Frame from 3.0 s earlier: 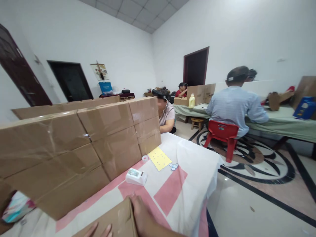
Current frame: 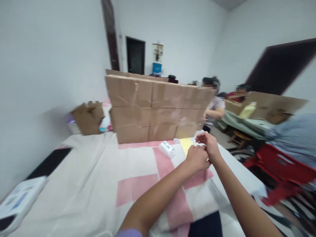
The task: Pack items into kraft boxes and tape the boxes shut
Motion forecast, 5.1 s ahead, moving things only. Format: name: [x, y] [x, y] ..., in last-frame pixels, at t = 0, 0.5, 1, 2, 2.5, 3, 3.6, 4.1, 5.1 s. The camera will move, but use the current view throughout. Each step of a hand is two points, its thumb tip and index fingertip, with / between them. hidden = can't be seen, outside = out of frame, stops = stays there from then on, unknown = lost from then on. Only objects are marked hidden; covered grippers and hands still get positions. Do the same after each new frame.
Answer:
kraft box with notched flaps: [89, 118] [89, 118] [88, 119] [98, 155] [151, 189] [155, 196] [156, 207] [157, 211] [155, 201]
purple tissue pack: [73, 126] [73, 126] [72, 122] hidden hidden [128, 150] [157, 171] [158, 174] [151, 187]
left hand: [210, 161]/[208, 156] [83, 141]/[81, 141] [78, 124]/[73, 124] unknown
right hand: [204, 130]/[198, 136] [100, 137]/[98, 139] [91, 127]/[93, 119] [92, 204]/[76, 192] [142, 236]/outside [178, 189]/[180, 177] [177, 193]/[179, 181] [180, 196]/[181, 187] [180, 201]/[180, 192]

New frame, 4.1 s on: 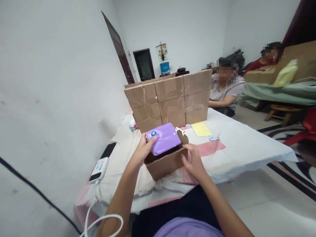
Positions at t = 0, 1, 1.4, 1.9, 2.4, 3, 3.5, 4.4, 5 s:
kraft box with notched flaps: [167, 160] [164, 156] stops
purple tissue pack: [163, 138] [165, 152] [165, 155] [169, 152] [169, 149] [169, 148] [171, 150] [172, 149] [166, 151]
left hand: [158, 135]/[153, 132] [159, 150]/[153, 137] [159, 162]/[171, 146] [162, 160]/[176, 161] [165, 157]/[174, 157] [165, 153]/[177, 153] [166, 154]/[176, 159] [170, 156]/[175, 158] [154, 143]/[157, 136]
right hand: [183, 154]/[182, 147] [183, 156]/[181, 149] [185, 157]/[182, 151] [186, 160]/[184, 156] [186, 160]/[183, 155] [184, 159]/[183, 154] stops

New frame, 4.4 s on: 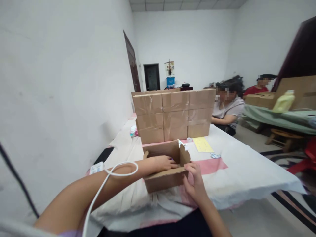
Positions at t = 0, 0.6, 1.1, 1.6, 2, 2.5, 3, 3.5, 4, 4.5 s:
kraft box with notched flaps: [166, 168] [167, 167] [168, 162] [167, 163] [166, 164] [165, 163] [162, 162] stops
purple tissue pack: [172, 162] [166, 164] [166, 164] [166, 164] [166, 164] hidden hidden hidden hidden hidden
white power bank: [97, 169] [97, 169] [97, 168] [88, 175] [88, 175] [82, 182] stops
left hand: [169, 169]/[174, 172] [156, 152]/[159, 146] [101, 171]/[95, 169] [95, 182]/[90, 175] [99, 171]/[90, 168] [144, 164]/[145, 155] [150, 159]/[154, 154] [164, 168]/[163, 155] stops

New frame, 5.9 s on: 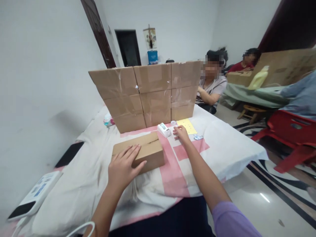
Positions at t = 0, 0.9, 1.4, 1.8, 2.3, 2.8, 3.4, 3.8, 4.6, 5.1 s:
strip of clear tape: hidden hidden [170, 134] [160, 137] [155, 133] [152, 134] [153, 137] stops
left hand: [143, 160]/[140, 147] [143, 159]/[139, 146] [145, 157]/[141, 145] [149, 157]/[145, 145] stops
right hand: [173, 129]/[176, 130] [169, 134]/[170, 129] [170, 133]/[173, 129] [159, 136]/[160, 127] [156, 137]/[152, 113] [151, 136]/[151, 119] [155, 141]/[149, 124] [156, 141]/[147, 124] [156, 139]/[155, 123] [152, 137]/[150, 131]

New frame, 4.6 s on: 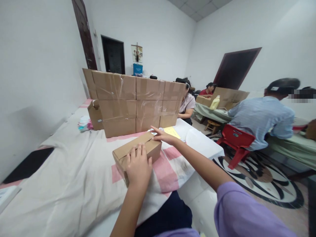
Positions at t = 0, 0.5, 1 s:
right hand: [153, 140]/[150, 126] [148, 138]/[145, 133] [147, 136]/[146, 134]

